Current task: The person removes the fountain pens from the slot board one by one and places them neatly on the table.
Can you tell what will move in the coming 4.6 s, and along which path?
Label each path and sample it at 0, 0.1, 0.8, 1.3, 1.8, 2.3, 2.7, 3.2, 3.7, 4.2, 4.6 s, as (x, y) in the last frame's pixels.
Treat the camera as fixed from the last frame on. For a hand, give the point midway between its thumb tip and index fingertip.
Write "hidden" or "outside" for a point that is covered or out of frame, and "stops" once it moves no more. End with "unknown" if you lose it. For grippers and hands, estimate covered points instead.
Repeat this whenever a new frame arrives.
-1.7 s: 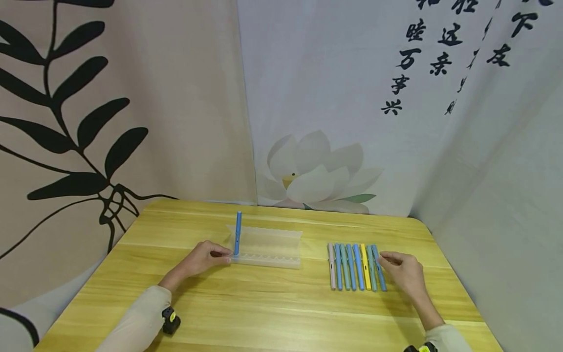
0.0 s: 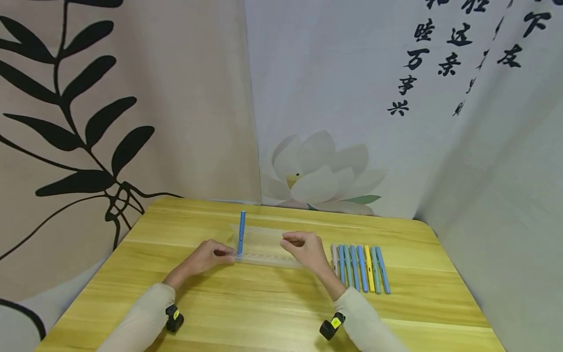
blue fountain pen: (241, 234) (241, 234) (241, 234) (241, 234) (241, 234) (241, 232) (243, 226) (253, 225) (271, 226) (289, 230) (305, 231)
right hand: (276, 239) (271, 240) (247, 240) (237, 240) (234, 242) (234, 238) (237, 232) (246, 231) (263, 231) (282, 235) (299, 236)

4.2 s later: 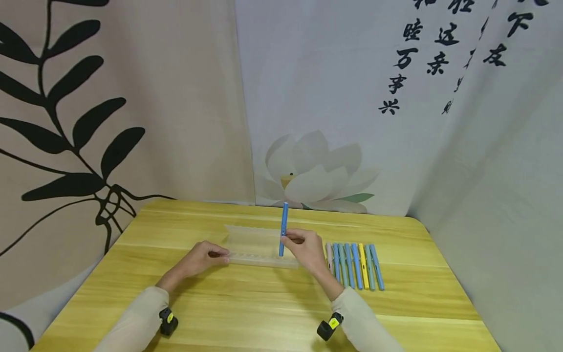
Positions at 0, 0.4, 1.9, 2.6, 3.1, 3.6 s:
blue fountain pen: (283, 230) (300, 230) (373, 245) (388, 261) (386, 265) (383, 266)
right hand: (276, 235) (293, 235) (367, 248) (383, 265) stops

